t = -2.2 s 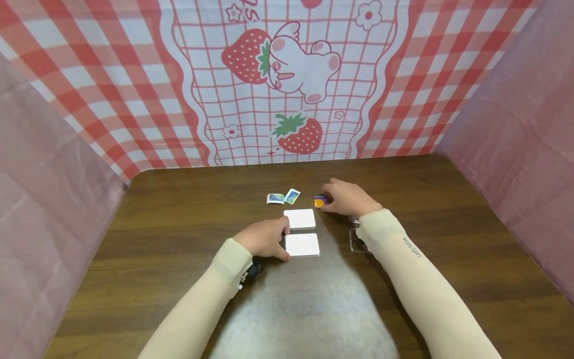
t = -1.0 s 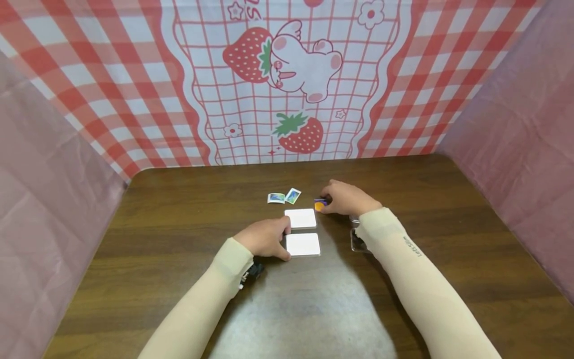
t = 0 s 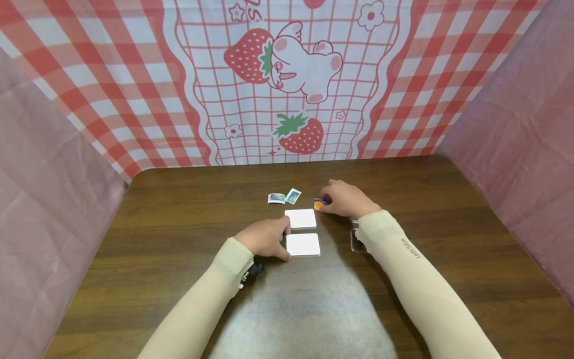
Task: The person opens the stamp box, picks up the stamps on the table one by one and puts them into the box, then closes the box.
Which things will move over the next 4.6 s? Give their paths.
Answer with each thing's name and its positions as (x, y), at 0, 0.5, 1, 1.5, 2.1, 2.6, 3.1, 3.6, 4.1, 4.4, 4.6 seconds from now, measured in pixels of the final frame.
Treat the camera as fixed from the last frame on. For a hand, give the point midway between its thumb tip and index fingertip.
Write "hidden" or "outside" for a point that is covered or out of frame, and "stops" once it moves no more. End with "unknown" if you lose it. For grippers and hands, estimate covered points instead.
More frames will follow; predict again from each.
purple and orange stamp: (320, 203) (320, 204) (322, 201) (324, 199) (323, 205) (320, 206) (320, 211) (318, 219) (313, 235) (311, 239) (310, 240)
right hand: (325, 205) (326, 207) (328, 205) (330, 203) (329, 209) (327, 211) (326, 214) (323, 223) (320, 236) (318, 241) (318, 242)

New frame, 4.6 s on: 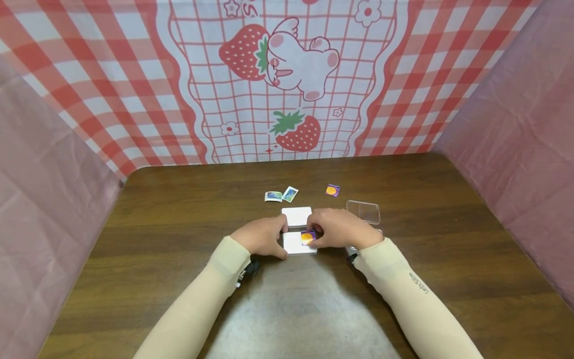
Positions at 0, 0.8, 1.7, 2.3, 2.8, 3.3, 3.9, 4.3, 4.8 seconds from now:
right hand: (315, 240) (314, 240) (314, 240) (319, 236) (324, 227) (329, 221) (334, 213) (336, 206) (339, 202)

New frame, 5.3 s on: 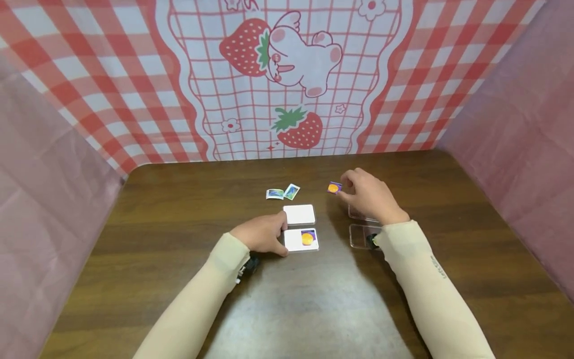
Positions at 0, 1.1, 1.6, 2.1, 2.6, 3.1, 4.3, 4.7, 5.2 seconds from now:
purple and orange stamp: (335, 187) (334, 187) (333, 188) (333, 187) (327, 191) (325, 194) (313, 209) (304, 227) (294, 237)
right hand: (345, 189) (342, 191) (340, 191) (338, 191) (333, 195) (330, 199) (318, 212) (310, 227) (301, 237)

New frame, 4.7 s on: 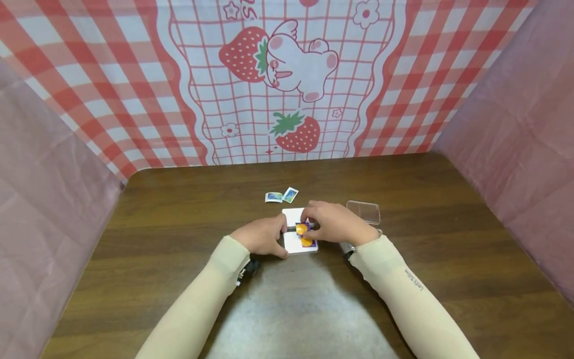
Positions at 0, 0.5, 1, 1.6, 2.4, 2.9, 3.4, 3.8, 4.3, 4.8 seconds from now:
purple and orange stamp: (302, 228) (293, 239) (293, 240) (292, 240) (294, 250) stops
white stamp box: (300, 242) (300, 243) (299, 242) (299, 242) (300, 242) (300, 242) (301, 242) (300, 244) (300, 254) (302, 255)
left hand: (293, 244) (293, 244) (293, 244) (293, 244) (292, 244) (293, 244) (294, 245) (294, 247) (293, 256) (294, 257)
right hand: (309, 229) (300, 239) (299, 240) (299, 241) (308, 226) (323, 213) stops

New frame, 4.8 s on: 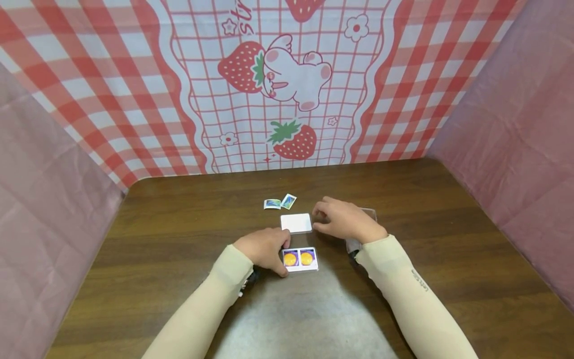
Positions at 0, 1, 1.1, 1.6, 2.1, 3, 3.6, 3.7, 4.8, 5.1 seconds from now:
blue and green stamp: (288, 201) (288, 201) (288, 201) (288, 201) (288, 201) (288, 201) (287, 201) (286, 201) (303, 198) (310, 197)
left hand: (292, 262) (291, 221) stops
right hand: (318, 222) (321, 220) (321, 220) (322, 221) (321, 221) (301, 198) (293, 202) (293, 201) (310, 199) (316, 200)

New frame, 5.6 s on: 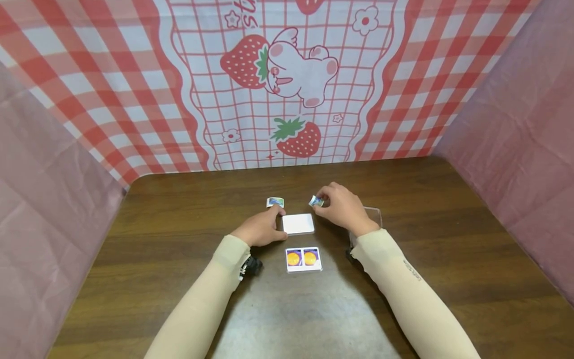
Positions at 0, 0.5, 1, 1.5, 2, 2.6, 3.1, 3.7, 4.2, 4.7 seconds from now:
blue and green stamp: (316, 201) (317, 202) (319, 202) (321, 202) (322, 202) (319, 206) (314, 212) (311, 217) (307, 221) (308, 221)
right hand: (321, 204) (321, 205) (324, 205) (325, 204) (326, 204) (323, 207) (319, 212) (314, 218) (311, 222) (310, 221)

